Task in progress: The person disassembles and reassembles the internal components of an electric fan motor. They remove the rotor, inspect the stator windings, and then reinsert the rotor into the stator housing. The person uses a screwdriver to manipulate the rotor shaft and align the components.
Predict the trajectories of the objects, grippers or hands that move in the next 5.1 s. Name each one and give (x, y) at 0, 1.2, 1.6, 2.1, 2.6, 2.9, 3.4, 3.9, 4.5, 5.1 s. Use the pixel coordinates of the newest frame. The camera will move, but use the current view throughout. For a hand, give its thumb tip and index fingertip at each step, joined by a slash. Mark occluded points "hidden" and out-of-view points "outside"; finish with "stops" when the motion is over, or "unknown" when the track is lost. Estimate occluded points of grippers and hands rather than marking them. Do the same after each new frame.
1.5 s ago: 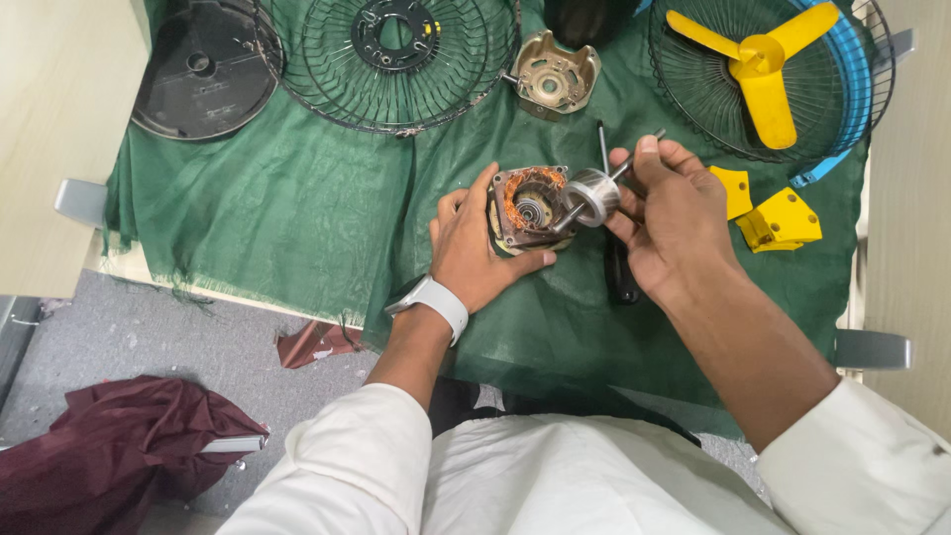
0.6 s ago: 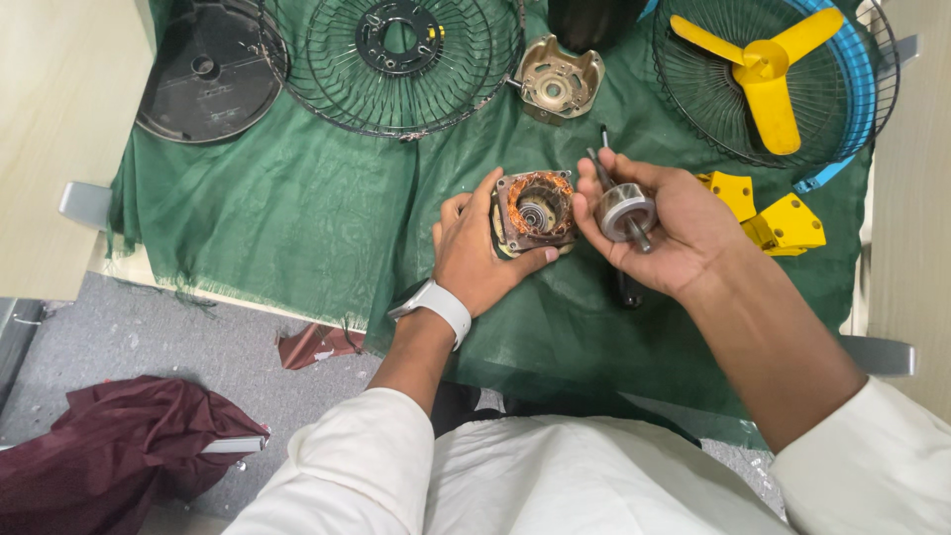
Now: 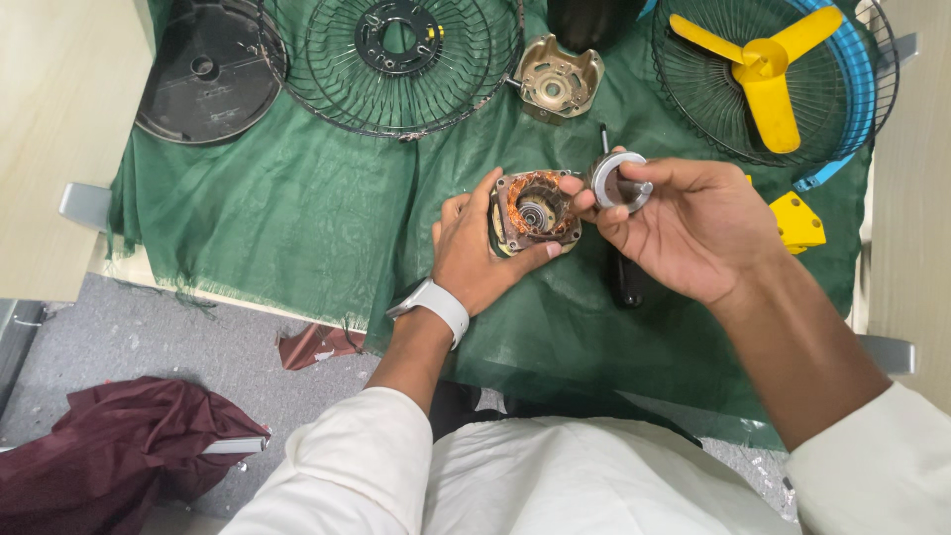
silver rotor with shaft: (618, 183) (585, 203) (579, 204) (563, 198) (568, 151) (570, 147) (577, 143) (567, 143) (567, 132) (585, 146)
stator housing with copper windings: (533, 213) (531, 210) (534, 211) (532, 215) (531, 175) (533, 164) (542, 158) (546, 155) (542, 145) (569, 148)
left hand: (557, 259)/(492, 170) (559, 260)/(491, 169) (555, 271)/(504, 168) (545, 264)/(505, 171) (562, 224)/(509, 134) (573, 210)/(499, 116) (574, 210)/(508, 108) (584, 201)/(505, 105) (579, 196)/(501, 95) (588, 202)/(537, 96)
right hand: (638, 159)/(603, 172) (601, 176)/(559, 178) (594, 177)/(554, 181) (588, 182)/(546, 180) (563, 197)/(558, 123) (566, 176)/(557, 106) (573, 179)/(565, 103) (587, 144)/(577, 118) (568, 147)/(611, 58) (616, 138)/(582, 104)

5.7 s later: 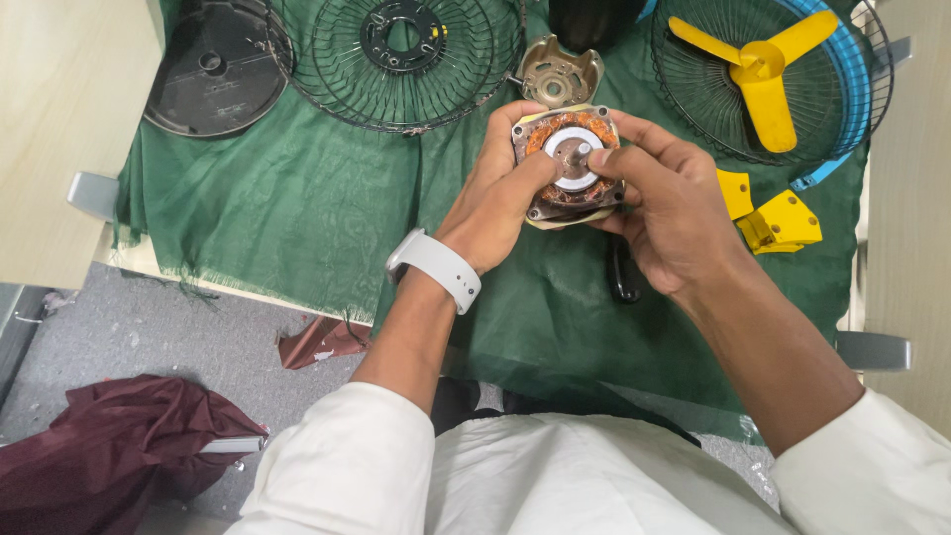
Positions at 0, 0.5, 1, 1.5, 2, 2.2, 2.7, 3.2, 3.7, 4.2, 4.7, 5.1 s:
silver rotor with shaft: (572, 159) (576, 155) (576, 154) (584, 158) (582, 158) (559, 158) (568, 171) (566, 180) (563, 175) (573, 179) (575, 196) (576, 139)
stator housing with copper windings: (568, 165) (571, 163) (571, 166) (573, 167) (571, 167) (551, 173) (553, 187) (554, 202) (554, 198) (562, 203) (565, 219) (570, 174)
left hand: (550, 160)/(539, 107) (556, 157)/(547, 103) (552, 148)/(542, 109) (559, 152)/(557, 108) (558, 153)/(552, 113) (535, 152)/(534, 122) (572, 202)/(560, 133) (571, 202)/(564, 147) (595, 230)/(567, 139) (601, 231)/(570, 166) (601, 248)/(584, 176) (595, 192)/(573, 133)
right hand: (601, 153)/(591, 116) (605, 154)/(602, 118) (617, 151)/(592, 127) (609, 154)/(591, 124) (610, 159)/(598, 118) (586, 178)/(583, 130) (579, 172)/(574, 161) (581, 174)/(574, 168) (575, 167)/(560, 149) (584, 157)/(570, 156) (584, 164)/(569, 168) (596, 111)/(569, 117)

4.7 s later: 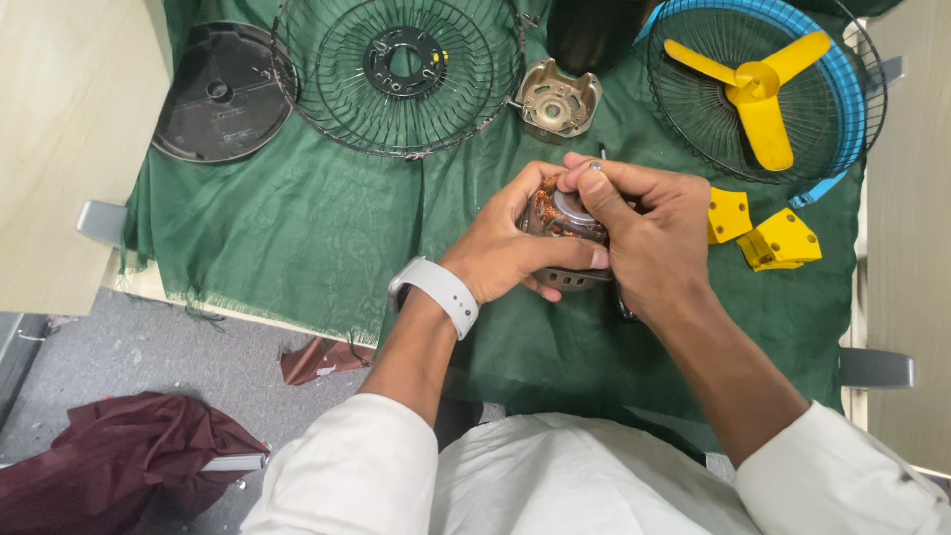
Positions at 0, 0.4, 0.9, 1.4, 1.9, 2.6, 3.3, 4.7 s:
silver rotor with shaft: (575, 207) (576, 151) (567, 188) (572, 197) (571, 179) (574, 178) (574, 187) (677, 147)
stator housing with copper windings: (566, 230) (570, 186) (554, 195) (561, 198) (558, 183) (563, 182) (563, 190) (569, 206)
left hand: (602, 259)/(584, 187) (595, 204)/(572, 145) (591, 237)/(569, 154) (585, 227)/(564, 164) (585, 212)/(557, 151) (593, 209)/(568, 148) (586, 217)/(565, 157) (594, 250)/(571, 165)
right hand: (584, 175)/(569, 179) (595, 125)/(569, 130) (575, 181)/(562, 177) (518, 216)/(561, 147) (518, 191)/(556, 129) (523, 192)/(563, 133) (523, 204)/(562, 145) (671, 155)/(667, 131)

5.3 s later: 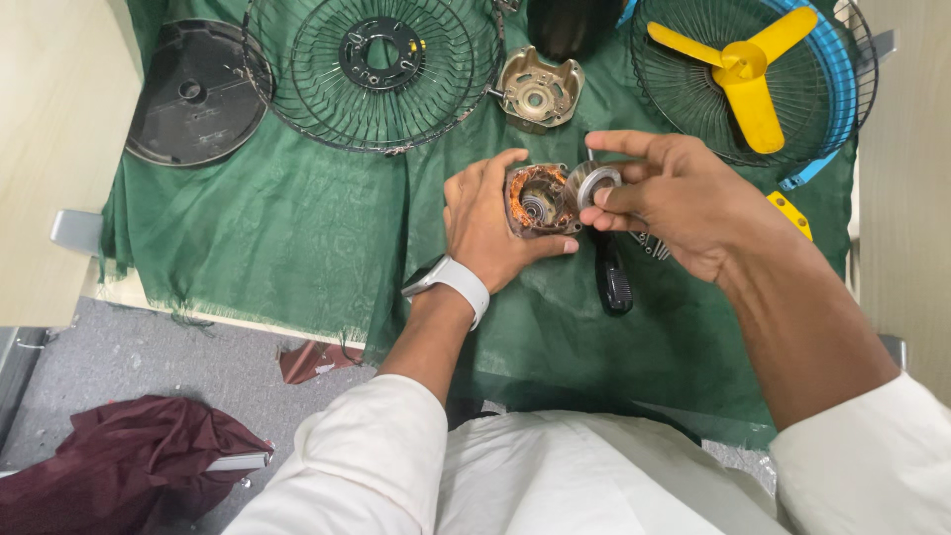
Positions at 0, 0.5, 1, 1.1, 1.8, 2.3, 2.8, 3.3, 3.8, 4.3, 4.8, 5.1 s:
silver rotor with shaft: (594, 187) (546, 198) (526, 190) (527, 195) (533, 192) (542, 202) (541, 191) (531, 194) (526, 189) (525, 192) (528, 164) (518, 188)
stator housing with copper windings: (541, 201) (528, 211) (530, 210) (529, 206) (530, 204) (537, 211) (533, 207) (524, 208) (520, 203) (519, 207) (515, 199) (515, 200)
left hand: (571, 249)/(522, 151) (563, 238)/(551, 174) (553, 218)/(514, 141) (556, 226)/(496, 135) (554, 256)/(506, 166) (558, 262)/(503, 166) (560, 245)/(503, 169) (553, 243)/(494, 173) (550, 240)/(492, 169) (548, 242)/(492, 166) (550, 231)/(484, 165) (550, 234)/(486, 166)
right hand: (605, 194)/(591, 142) (570, 193)/(566, 158) (557, 160)/(545, 122) (547, 167)/(546, 145) (553, 166)/(539, 138) (564, 176)/(555, 165) (569, 163)/(550, 150) (555, 169)/(546, 160) (549, 167)/(535, 155) (531, 160)/(527, 161) (563, 124)/(551, 121) (533, 158)/(527, 153)

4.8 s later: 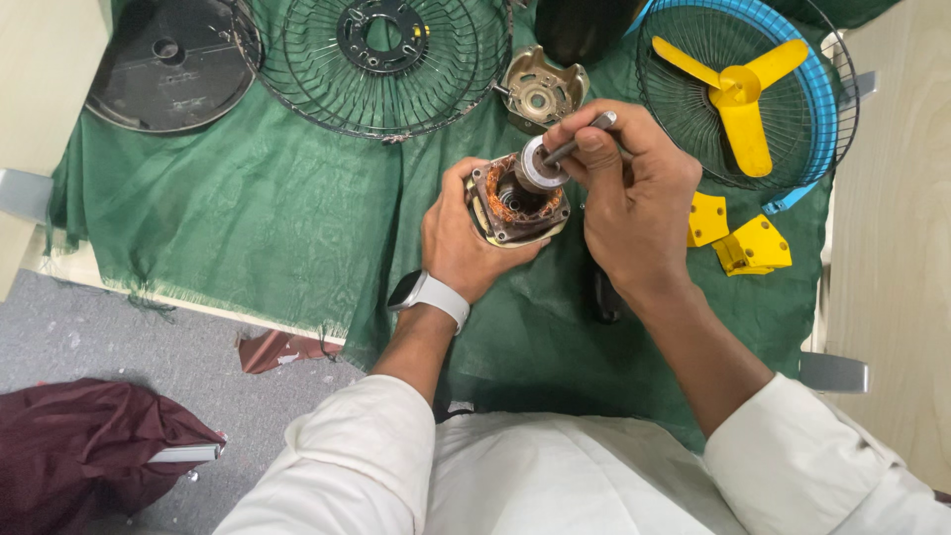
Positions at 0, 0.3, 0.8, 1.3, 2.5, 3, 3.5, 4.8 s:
silver rotor with shaft: (541, 166) (526, 190) (531, 195) (530, 192) (561, 161) (562, 156) (565, 155) (580, 185)
stator housing with copper windings: (516, 201) (515, 202) (519, 206) (515, 204) (548, 168) (556, 167) (560, 163) (563, 171)
left hand: (548, 236)/(487, 163) (547, 239)/(488, 165) (551, 242)/(490, 165) (547, 241)/(488, 164) (569, 219)/(540, 115) (548, 157)/(540, 115) (556, 159)/(547, 102) (588, 126)/(556, 119)
right hand: (582, 129)/(568, 125) (545, 161)/(538, 156) (555, 157)/(541, 161) (530, 199)/(539, 170) (592, 163)/(561, 135) (589, 166)/(569, 126) (592, 166)/(584, 124) (609, 122)/(584, 125)

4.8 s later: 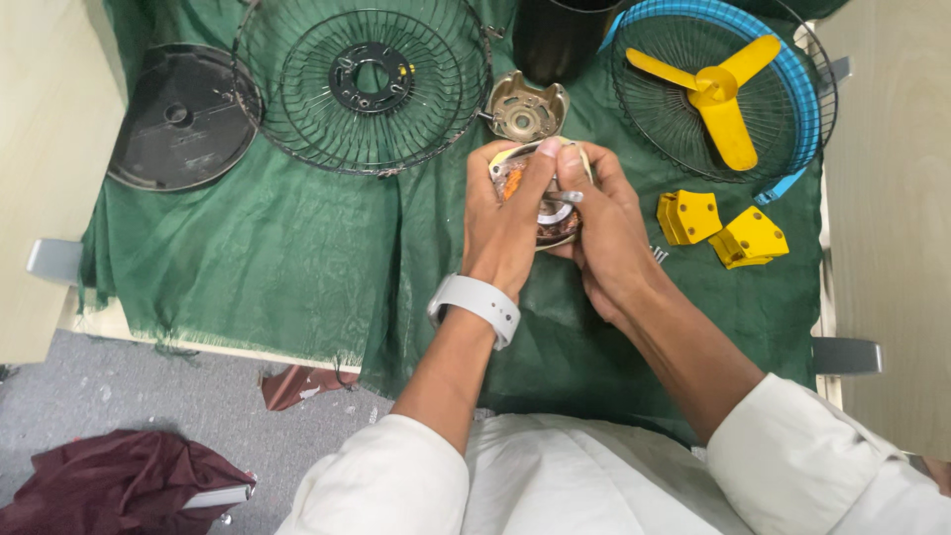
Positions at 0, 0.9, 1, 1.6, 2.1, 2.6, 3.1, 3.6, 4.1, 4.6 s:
silver rotor with shaft: (553, 205) (563, 203) (561, 201) (569, 163) (582, 167) (573, 158) (575, 165) (580, 165) (539, 148) (540, 162)
stator housing with copper windings: (535, 193) (549, 203) (545, 200) (536, 186) (550, 183) (550, 185) (553, 186) (563, 191) (524, 158) (502, 162)
left hand: (549, 151)/(523, 146) (567, 158)/(541, 154) (568, 149)/(538, 148) (537, 125)/(521, 133) (569, 133)/(544, 125) (545, 108)/(538, 128) (541, 114)/(564, 135) (546, 116)/(562, 135) (429, 113)/(533, 94) (497, 116)/(502, 92)
right hand: (568, 145)/(550, 149) (583, 166)/(564, 162) (578, 166)/(555, 170) (600, 98)/(573, 109) (647, 80)/(614, 93) (625, 91)/(595, 115) (620, 88)/(597, 102) (647, 73)/(615, 91) (604, 86)/(586, 90) (579, 174)/(572, 138)

